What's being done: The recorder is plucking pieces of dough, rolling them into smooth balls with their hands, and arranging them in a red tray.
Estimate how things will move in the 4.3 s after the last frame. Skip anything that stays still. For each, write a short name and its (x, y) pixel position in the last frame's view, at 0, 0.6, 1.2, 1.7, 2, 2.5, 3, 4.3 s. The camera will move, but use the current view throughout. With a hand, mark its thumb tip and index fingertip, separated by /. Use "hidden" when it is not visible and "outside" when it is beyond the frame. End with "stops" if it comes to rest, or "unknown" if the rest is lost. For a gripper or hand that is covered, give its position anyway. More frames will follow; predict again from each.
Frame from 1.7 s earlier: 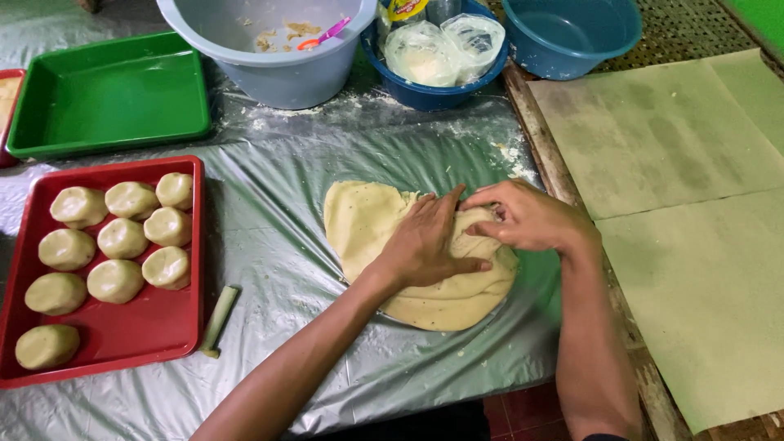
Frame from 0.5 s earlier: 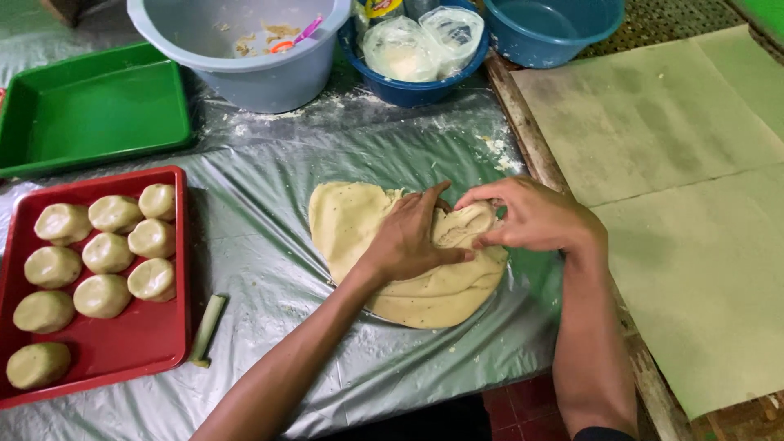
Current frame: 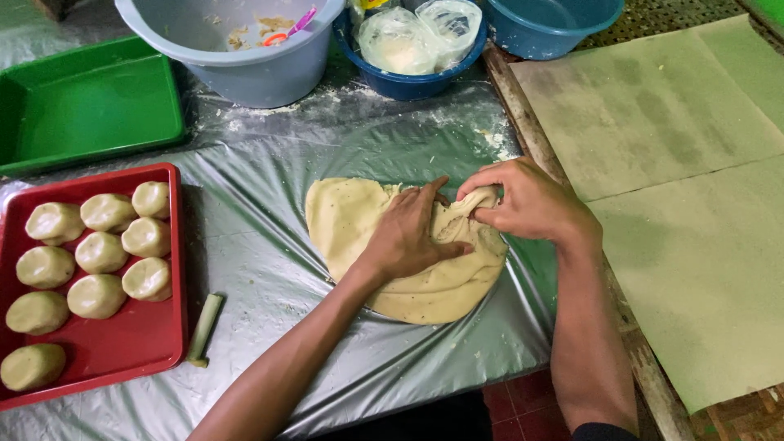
small pale dough piece: (480, 198) (482, 189) (493, 170) (404, 196) (395, 185) (392, 190) (411, 209) (396, 217)
left hand: (462, 253)/(446, 179) (465, 255)/(444, 181) (467, 258)/(444, 183) (387, 152)/(433, 158) (429, 177)/(428, 162) (424, 192)/(412, 216) (426, 185)/(439, 200) (418, 172)/(416, 218)
right hand: (484, 220)/(468, 211) (479, 205)/(465, 191) (488, 180)/(477, 165) (421, 210)/(394, 169) (416, 208)/(399, 140) (461, 208)/(463, 195) (462, 212)/(453, 208) (456, 170)/(440, 170)

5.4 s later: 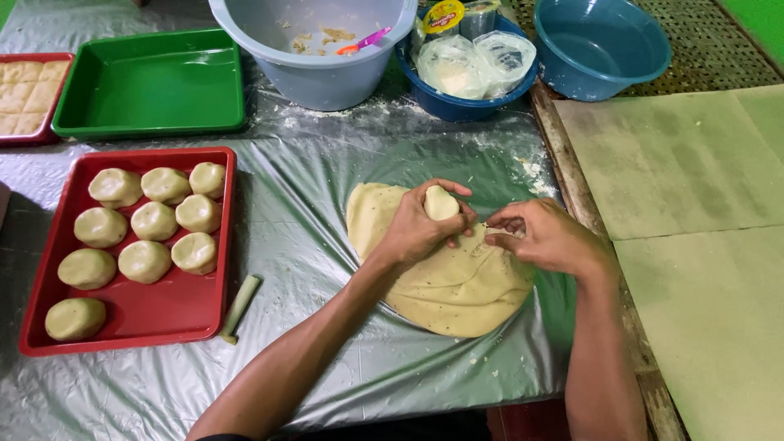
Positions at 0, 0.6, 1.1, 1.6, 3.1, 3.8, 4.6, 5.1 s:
small pale dough piece: (441, 205) (437, 202) (431, 208) (426, 202) (533, 212) (445, 196) (423, 192) (428, 199)
left hand: (467, 222)/(467, 194) (467, 217)/(471, 187) (448, 185)/(466, 179) (466, 200)/(438, 220) (437, 164)/(484, 188) (477, 180)/(477, 178) (457, 186)/(441, 203) (454, 183)/(446, 203)
right hand: (493, 243)/(492, 233) (493, 220)/(489, 222) (454, 198)/(466, 191) (485, 189)/(479, 170) (509, 174)/(502, 207) (465, 208)/(465, 146) (478, 236)/(476, 225) (481, 218)/(475, 213)

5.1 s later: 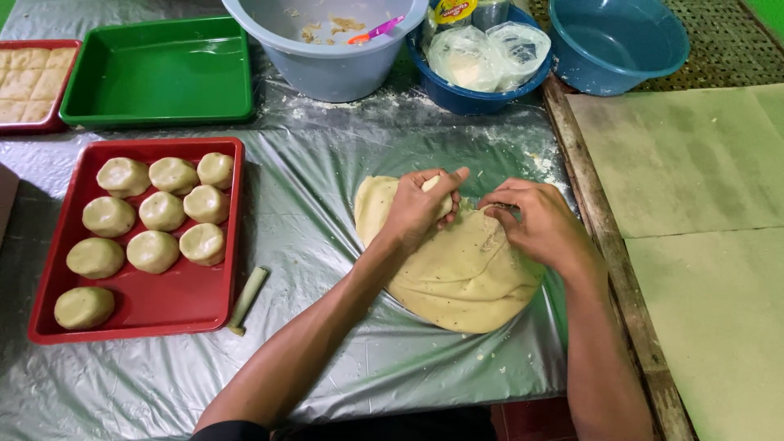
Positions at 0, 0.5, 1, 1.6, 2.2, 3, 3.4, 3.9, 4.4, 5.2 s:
small pale dough piece: (436, 192) (444, 205) (446, 200) (441, 199) (445, 207) (443, 206) (446, 211) (519, 216) (432, 209) (397, 237)
left hand: (463, 176)/(455, 197) (465, 170)/(474, 185) (468, 186)/(467, 202) (455, 183)/(464, 175) (469, 189)/(473, 206) (463, 193)/(463, 202) (464, 177)/(472, 185) (432, 155)/(482, 170) (449, 178)/(457, 160) (337, 181)/(434, 211)
right hand: (490, 212)/(483, 207) (470, 194)/(475, 186) (474, 206)/(482, 189) (485, 214)/(482, 196) (470, 211)/(477, 195) (484, 189)/(490, 179) (448, 205)/(451, 167) (496, 173)/(485, 217) (429, 213)/(405, 157) (388, 201)/(386, 217)

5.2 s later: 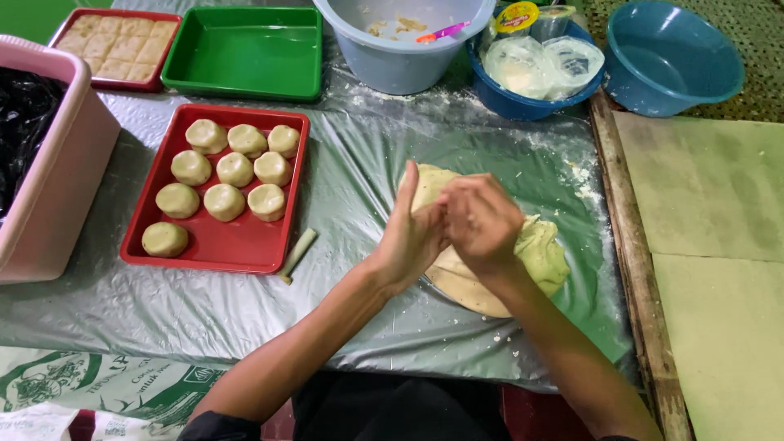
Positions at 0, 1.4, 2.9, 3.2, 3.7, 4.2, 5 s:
small pale dough piece: (451, 223) (442, 220) (436, 227) (464, 213) (481, 197) (478, 195) (436, 190)
left hand: (406, 164)/(487, 203) (407, 192)/(440, 138) (406, 154)/(409, 109) (451, 215)/(451, 136) (452, 203)/(470, 145) (452, 165)/(486, 147) (432, 129)/(468, 180)
right hand: (447, 189)/(442, 204) (469, 188)/(462, 121) (467, 245)/(444, 164) (516, 158)/(487, 107) (541, 142)/(522, 76) (529, 164)/(496, 81) (418, 222)/(422, 152)

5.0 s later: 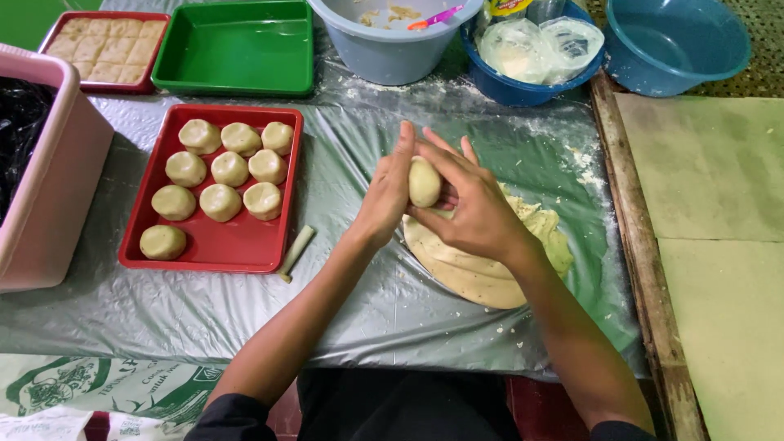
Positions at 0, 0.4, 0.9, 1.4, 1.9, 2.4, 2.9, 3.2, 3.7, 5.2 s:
small pale dough piece: (423, 183) (431, 180) (438, 191) (434, 195) (438, 197) (436, 197) (437, 202) (441, 200) (436, 204) (436, 205)
left hand: (414, 121)/(454, 171) (439, 177)/(443, 173) (440, 193)/(435, 158) (438, 196)/(425, 142) (439, 200)/(420, 143) (436, 199)/(415, 141) (437, 199)/(418, 141) (443, 210)/(426, 150) (440, 201)/(416, 146) (442, 217)/(420, 146)
right hand: (407, 215)/(407, 145) (403, 203)/(417, 139) (407, 214)/(412, 150) (403, 210)/(416, 184) (402, 211)/(416, 186) (402, 210)/(410, 170) (404, 212)/(416, 165) (407, 206)/(420, 191) (402, 207)/(411, 191) (406, 217)/(414, 193)

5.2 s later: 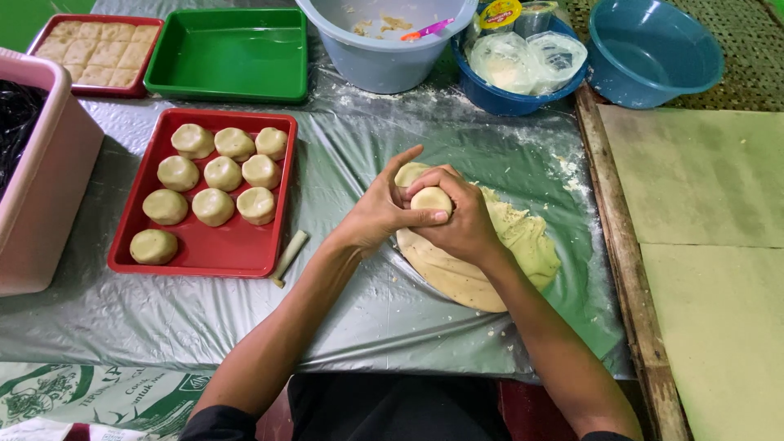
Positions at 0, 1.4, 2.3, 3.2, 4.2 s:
right hand: (402, 217)/(410, 193) (402, 223)/(406, 198) (400, 220)/(405, 193) (399, 218)/(405, 202) (418, 225)/(414, 190)

